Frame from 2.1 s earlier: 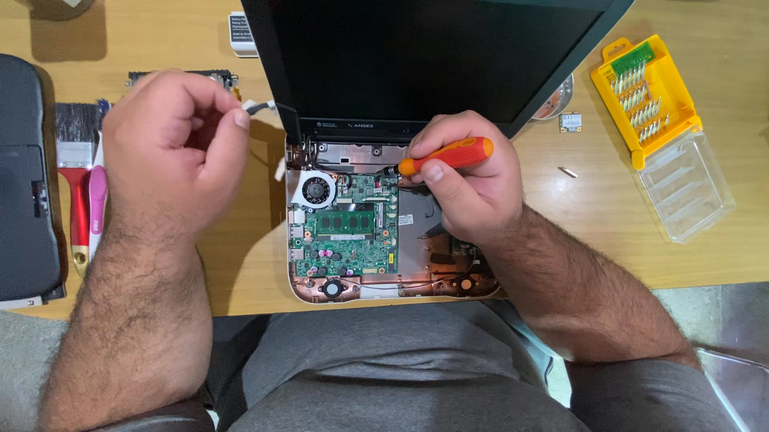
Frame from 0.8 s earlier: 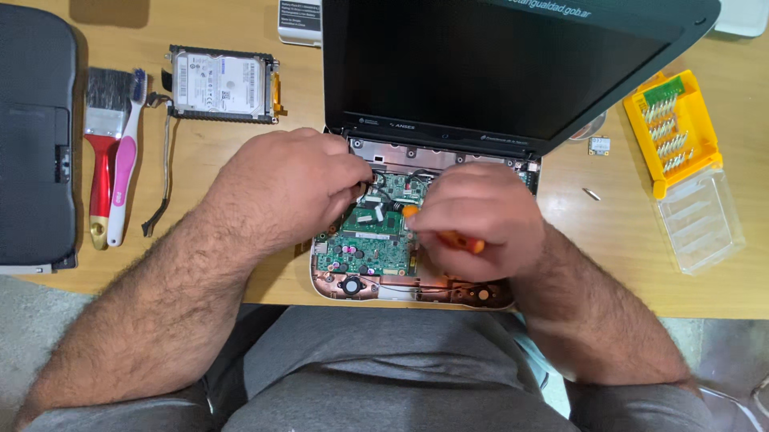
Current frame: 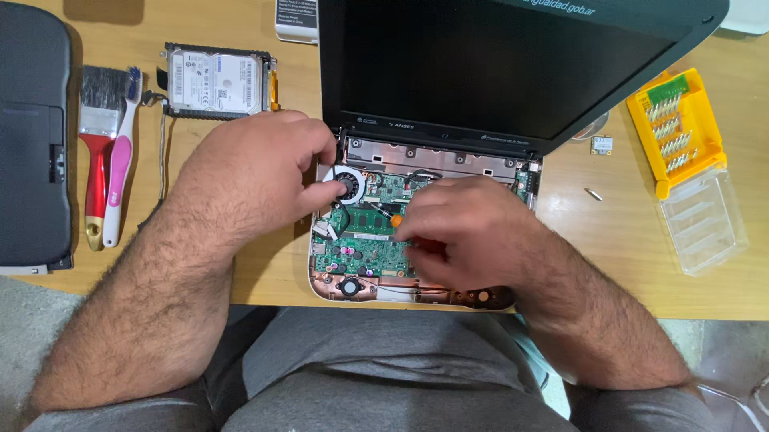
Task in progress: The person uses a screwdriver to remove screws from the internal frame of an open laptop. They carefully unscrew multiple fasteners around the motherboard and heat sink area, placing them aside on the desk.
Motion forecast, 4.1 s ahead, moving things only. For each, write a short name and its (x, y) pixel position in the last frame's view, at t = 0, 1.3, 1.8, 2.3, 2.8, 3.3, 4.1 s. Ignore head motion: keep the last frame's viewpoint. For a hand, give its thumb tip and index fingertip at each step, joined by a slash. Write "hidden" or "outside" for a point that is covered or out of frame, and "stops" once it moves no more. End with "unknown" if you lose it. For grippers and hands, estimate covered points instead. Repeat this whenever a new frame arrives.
orange and red screwdriver: (406, 229) (414, 225) (409, 225) (407, 224) (405, 223) (392, 224) (388, 222)
black display cable with white connector: (340, 216) (368, 203) (355, 207) (356, 207) (358, 210) hidden hidden
left hand: (340, 194)/(323, 164) (348, 208)/(361, 181) (349, 206)/(335, 201) (355, 207)/(339, 196) (359, 207)/(338, 196) (365, 213)/(338, 200) (365, 209)/(340, 193)
right hand: (413, 246)/(400, 244) (416, 234)/(380, 206) (410, 229)/(373, 211) (407, 229)/(373, 208) (408, 229)/(373, 208) (402, 241)/(374, 207) (405, 239)/(373, 216)

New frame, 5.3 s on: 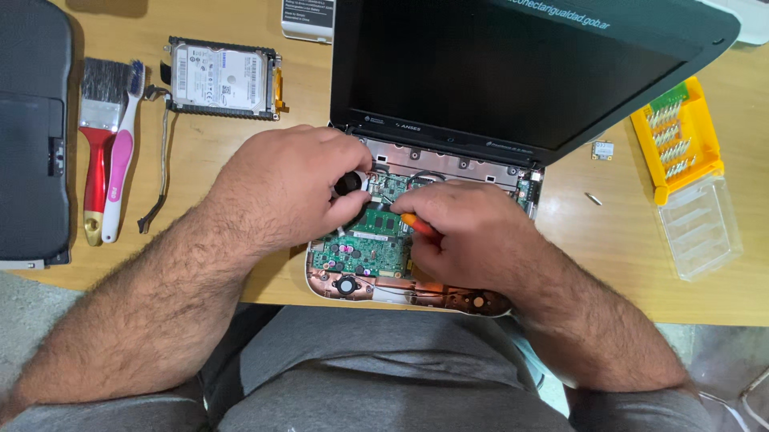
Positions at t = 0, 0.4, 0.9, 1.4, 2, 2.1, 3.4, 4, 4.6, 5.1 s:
orange and red screwdriver: (421, 226) (420, 220) (435, 214) (426, 222) (424, 214) (427, 212) (412, 205) (411, 204) (409, 205) (423, 205)
left hand: (360, 201)/(359, 172) (354, 184)/(359, 166) (341, 147)/(337, 142) (349, 155)/(345, 139) (356, 190)/(367, 179) (355, 193)/(378, 168) (359, 194)/(376, 153) stops
right hand: (421, 235)/(397, 217) (415, 231)/(393, 200) (425, 214)/(412, 188) (431, 235)/(399, 202) (429, 222)/(402, 197) (429, 222)/(405, 194) (410, 206)/(401, 193) (412, 206)/(401, 190) (409, 212)/(397, 191) (412, 209)/(399, 181)

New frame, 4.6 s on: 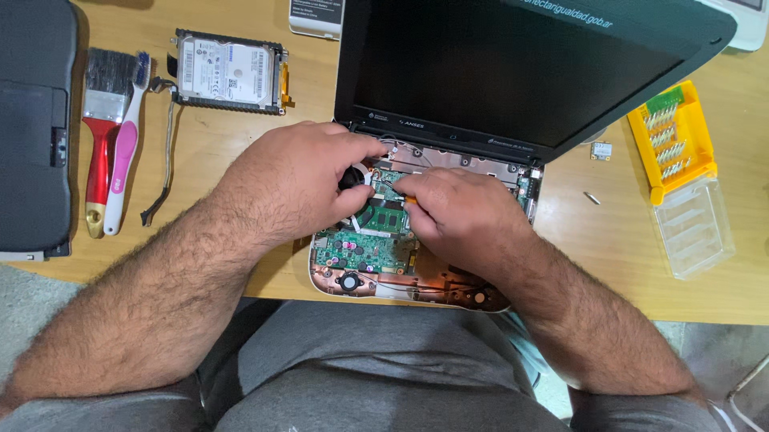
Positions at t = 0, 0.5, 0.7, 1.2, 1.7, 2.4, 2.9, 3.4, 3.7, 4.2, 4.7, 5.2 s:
orange and red screwdriver: (412, 203) (426, 202) (428, 202) (409, 216) (408, 217) (414, 216) (417, 215) (412, 215) (416, 214) (419, 228) (426, 225) (435, 227)
left hand: (364, 194)/(380, 151) (363, 194)/(383, 152) (363, 195)/(382, 148) (367, 197)/(379, 152) (375, 200)/(379, 151) (378, 197)/(369, 159) (377, 203)/(371, 159) (371, 201)/(365, 168) (364, 183)/(369, 174) (357, 183)/(350, 184) (354, 183)/(352, 183) (370, 213)/(358, 181)
right hand: (412, 209)/(401, 188) (415, 206)/(402, 179) (418, 207)/(407, 181) (405, 224)/(390, 197) (412, 225)/(390, 199) (410, 230)/(400, 218) (416, 225)/(407, 195) (411, 224)/(398, 202) (412, 221)/(401, 197) (425, 239)/(404, 225) (428, 236)/(410, 218) (429, 229)/(411, 220)

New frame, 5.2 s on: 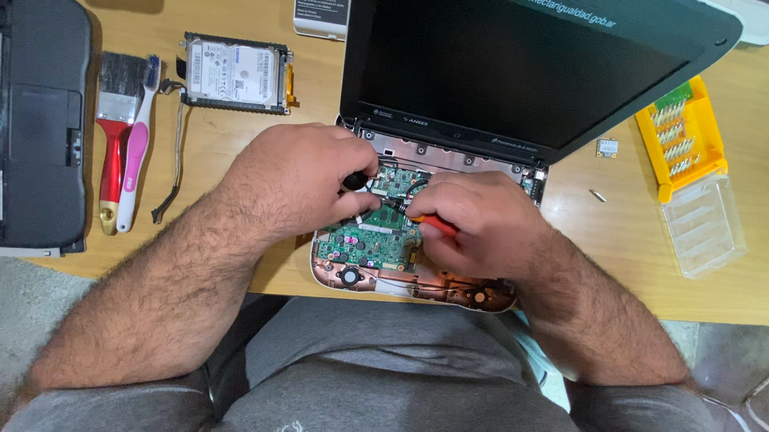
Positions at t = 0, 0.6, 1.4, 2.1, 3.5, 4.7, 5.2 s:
orange and red screwdriver: (436, 224) (549, 253) (576, 319) (549, 308) (501, 266) (500, 260) (501, 246)
small metal screwdriver bit: (597, 196) (597, 196) (597, 196) (597, 196) (597, 196) hidden (540, 247)
small metal screwdriver bit: hidden (512, 220) (563, 296) (547, 294) hidden hidden (681, 217)
left hand: (373, 210)/(361, 179) (383, 184)/(361, 171) (449, 309)/(447, 277) (539, 321)/(554, 296) (503, 277)/(510, 261) (507, 269)/(512, 259) (509, 257)/(517, 246)
right hand: (431, 226)/(413, 217) (527, 252)/(533, 231) (560, 318)/(565, 304) (523, 308)/(544, 298) (582, 250)/(586, 245) (597, 194)/(595, 170) (546, 219)/(554, 229)

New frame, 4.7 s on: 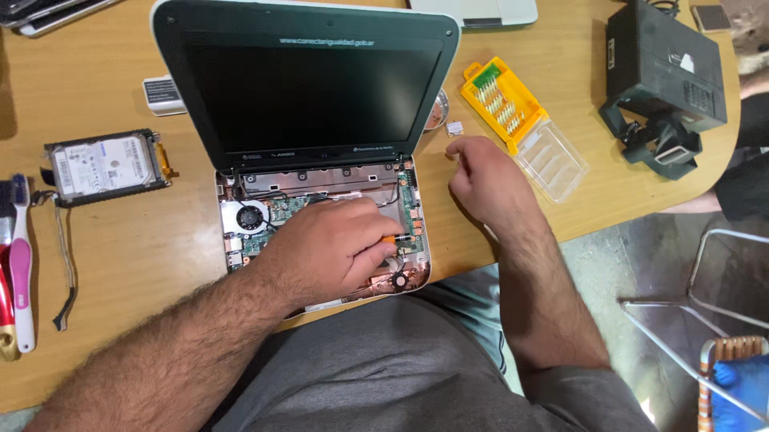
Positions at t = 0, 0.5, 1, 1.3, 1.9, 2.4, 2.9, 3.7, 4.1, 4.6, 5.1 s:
orange and red screwdriver: (387, 240) (383, 228) (384, 227) (384, 225) (383, 225) (375, 235) (489, 178) (432, 165) (431, 170) stops
small metal screwdriver bit: hidden (417, 219) (412, 215) (415, 212) (410, 212) (374, 182) (432, 153) hidden hidden hidden hidden
left hand: (392, 244)/(398, 236) (391, 234)/(397, 224) (390, 232)/(399, 224) (387, 229)/(395, 220) (388, 231)/(392, 216) (381, 213)/(381, 198) (365, 214)/(363, 213) (160, 142)/(165, 160) (204, 146)/(195, 157) (211, 158)/(204, 165) (226, 161)/(216, 165)
right hand: (459, 165)/(451, 148) (412, 195)/(418, 201) (420, 200)/(429, 212) (421, 200)/(432, 215) (419, 201)/(426, 220) (371, 255)/(384, 262) (493, 200)/(510, 169) (425, 175)/(432, 154) (426, 179)/(431, 157) stops

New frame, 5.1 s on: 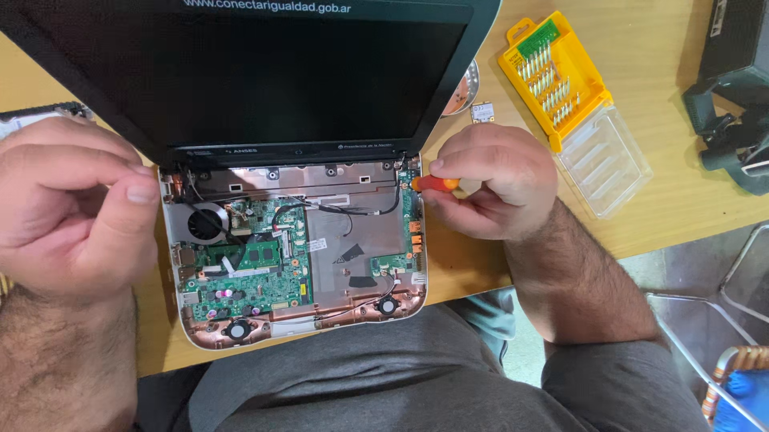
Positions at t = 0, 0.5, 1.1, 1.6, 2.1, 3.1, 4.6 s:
left hand: (146, 168)/(136, 170) (168, 170)/(153, 178) (195, 177)/(177, 184) (300, 275)/(301, 245) (365, 296)/(382, 254) (363, 272)/(376, 247) (357, 281)/(370, 248)
right hand: (423, 196)/(431, 170) (422, 195)/(430, 171) (416, 203)/(439, 167) (413, 222)/(443, 179) (416, 208)/(428, 177) (439, 194)/(426, 175) (434, 187)/(434, 170)

